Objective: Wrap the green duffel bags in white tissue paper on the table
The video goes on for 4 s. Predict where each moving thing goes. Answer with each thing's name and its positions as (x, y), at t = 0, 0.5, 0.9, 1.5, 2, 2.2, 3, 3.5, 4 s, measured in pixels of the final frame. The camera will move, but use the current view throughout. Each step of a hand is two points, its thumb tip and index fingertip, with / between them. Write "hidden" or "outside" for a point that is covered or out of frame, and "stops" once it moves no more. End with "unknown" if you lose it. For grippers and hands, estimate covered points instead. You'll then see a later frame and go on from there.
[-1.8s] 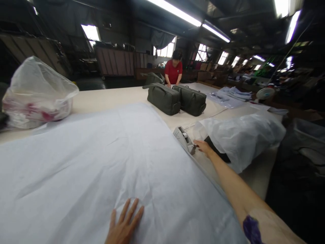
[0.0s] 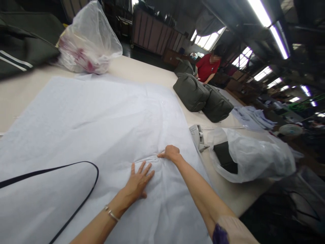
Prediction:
white tissue paper sheet: (109, 156) (109, 156) (109, 156) (113, 150) (117, 145) (122, 152) (103, 164) (111, 175) (112, 179)
left hand: (141, 198)/(155, 172) (143, 200)/(154, 172) (142, 177)/(151, 156) (120, 135)/(115, 125) (118, 122)/(113, 113) (123, 123)/(116, 114) (140, 228)/(138, 227) (135, 238)/(130, 231) outside
right hand: (158, 157)/(165, 155) (162, 153)/(168, 151) (162, 135)/(165, 130) (141, 124)/(145, 118) (141, 112)/(144, 106) (153, 140)/(151, 130) (190, 226)/(187, 224) outside outside

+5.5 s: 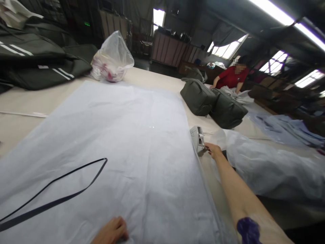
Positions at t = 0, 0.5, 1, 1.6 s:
white tissue paper sheet: hidden hidden (116, 154) (113, 161)
right hand: (205, 140)/(206, 144) (210, 145)/(214, 147) unknown

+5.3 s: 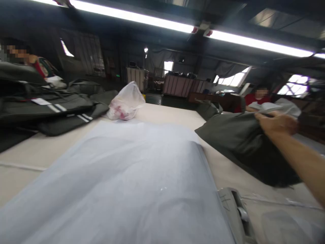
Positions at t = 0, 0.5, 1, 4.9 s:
green duffel bag with white stripes: (246, 146) (237, 202) hidden (152, 191)

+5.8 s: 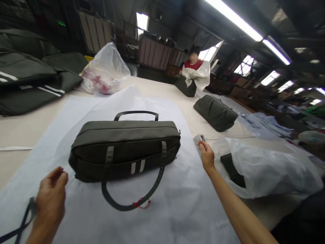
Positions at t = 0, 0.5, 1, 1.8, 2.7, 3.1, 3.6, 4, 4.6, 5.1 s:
green duffel bag with white stripes: (126, 149) (140, 150) (135, 150) (122, 158) (119, 159) (124, 154) (126, 146) (130, 145) (132, 146) (132, 147)
right hand: (201, 144)/(199, 141) (190, 137)/(191, 133) (176, 136)/(175, 133) (145, 198)/(143, 182) (159, 124)/(157, 122) (147, 89)/(146, 90) (137, 151)/(136, 148) (135, 152)/(140, 145) (134, 150)/(138, 144) (142, 161)/(141, 162)

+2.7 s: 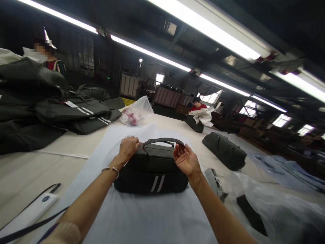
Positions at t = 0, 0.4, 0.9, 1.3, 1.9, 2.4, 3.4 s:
left hand: (140, 143)/(139, 144) (142, 148)/(145, 143) (153, 176)/(155, 173) (153, 182)/(155, 185) (153, 178)/(151, 178) (153, 177)/(155, 176) (158, 176)/(157, 178)
right hand: (182, 145)/(181, 143) (174, 126)/(173, 127) (164, 164)/(164, 162) (160, 168)/(164, 163) (159, 167)/(162, 162) (164, 175)/(164, 176) (161, 179)/(159, 179)

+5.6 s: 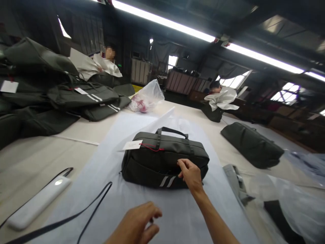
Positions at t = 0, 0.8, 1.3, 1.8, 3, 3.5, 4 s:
green duffel bag with white stripes: (165, 161) (163, 161) (165, 157) (164, 161) (162, 153) (160, 150) (163, 150)
white tissue paper sheet: (157, 195) (157, 195) (157, 195) (157, 195) (158, 128) (157, 133) (158, 130)
left hand: (154, 231)/(162, 221) (176, 134)/(173, 132) unknown
right hand: (179, 160)/(177, 162) (185, 141)/(186, 141) (189, 139)/(189, 137) (201, 137)/(202, 136) (177, 130)/(178, 140) (173, 132)/(178, 140) (174, 131)/(178, 140)

